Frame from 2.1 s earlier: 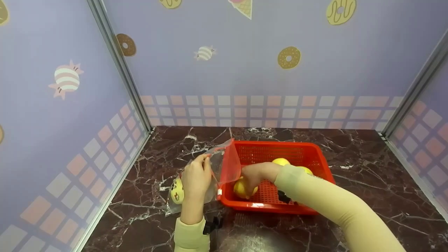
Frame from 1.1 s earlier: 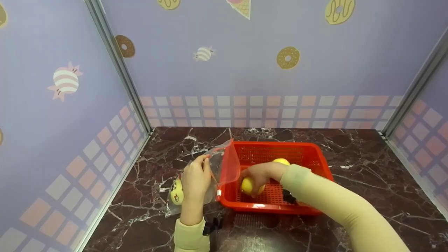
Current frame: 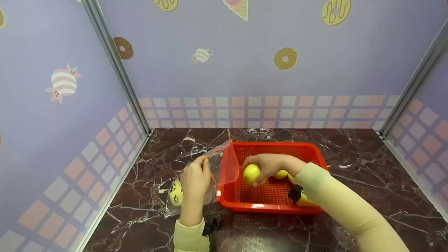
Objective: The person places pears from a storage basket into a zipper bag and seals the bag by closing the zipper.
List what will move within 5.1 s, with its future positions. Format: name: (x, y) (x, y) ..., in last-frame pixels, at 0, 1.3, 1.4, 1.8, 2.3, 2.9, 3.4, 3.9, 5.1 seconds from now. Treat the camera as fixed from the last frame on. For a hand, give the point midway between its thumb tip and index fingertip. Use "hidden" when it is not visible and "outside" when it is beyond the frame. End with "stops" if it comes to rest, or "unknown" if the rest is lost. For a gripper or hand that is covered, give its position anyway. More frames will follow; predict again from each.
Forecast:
yellow pear: (254, 174) (247, 161) (245, 162) (234, 164) (228, 168) (223, 170) hidden hidden hidden
right hand: (246, 175) (239, 154) (237, 154) (227, 156) (220, 160) (218, 161) (219, 161) (222, 161) (260, 163)

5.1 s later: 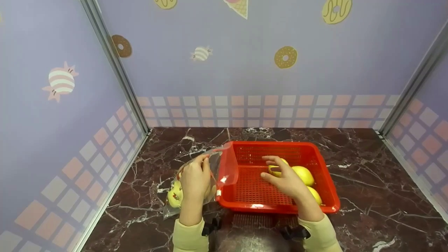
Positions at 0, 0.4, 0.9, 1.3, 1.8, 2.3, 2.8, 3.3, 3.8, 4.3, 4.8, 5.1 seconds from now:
yellow pear: (310, 196) (310, 196) (310, 196) (310, 196) (302, 196) (300, 195) (298, 193) (294, 189) (291, 185) (288, 180) (285, 173) (282, 170)
right hand: (259, 163) (269, 169) (282, 176) (290, 179) (290, 190) (291, 194) (289, 189) (285, 185) (283, 179) (280, 173) (277, 164) (277, 161)

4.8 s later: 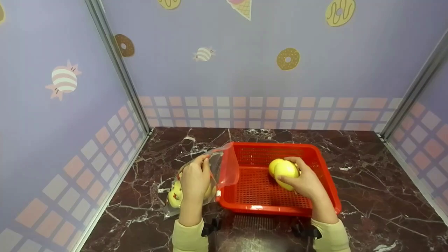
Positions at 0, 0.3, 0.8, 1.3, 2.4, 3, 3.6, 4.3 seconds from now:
yellow pear: (287, 174) (285, 171) (279, 168) (265, 165) (243, 161) (230, 162) (219, 168) (216, 168)
right hand: (279, 166) (278, 162) (273, 158) (260, 155) (237, 152) (223, 153) (212, 163) (210, 163)

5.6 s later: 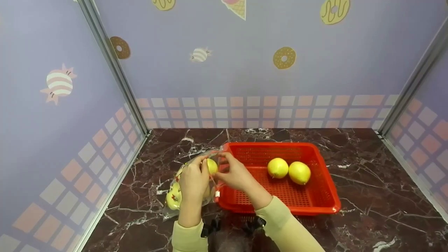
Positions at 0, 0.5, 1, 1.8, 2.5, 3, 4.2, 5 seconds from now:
right hand: (213, 162) (217, 159) (229, 159) (251, 153) (279, 151) (285, 162) (289, 178) (291, 172)

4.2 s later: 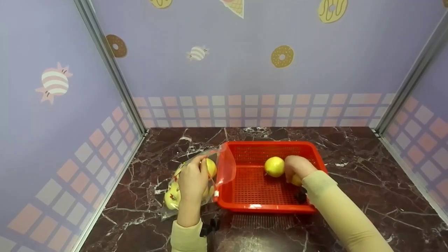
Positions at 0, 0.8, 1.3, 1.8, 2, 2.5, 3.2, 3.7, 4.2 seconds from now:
yellow pear: (298, 174) (299, 172) (295, 167) (288, 162) (285, 159) (277, 155) (257, 157) (240, 159) (227, 162)
right hand: (287, 177) (289, 171) (286, 163) (279, 155) (276, 151) (270, 145) (253, 147) (237, 149) (222, 152)

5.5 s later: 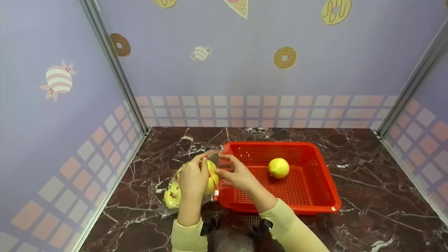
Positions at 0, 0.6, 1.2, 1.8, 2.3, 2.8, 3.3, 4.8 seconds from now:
right hand: (214, 160) (216, 160) (223, 157) (232, 153) (238, 150) (245, 150) (254, 152) (267, 164)

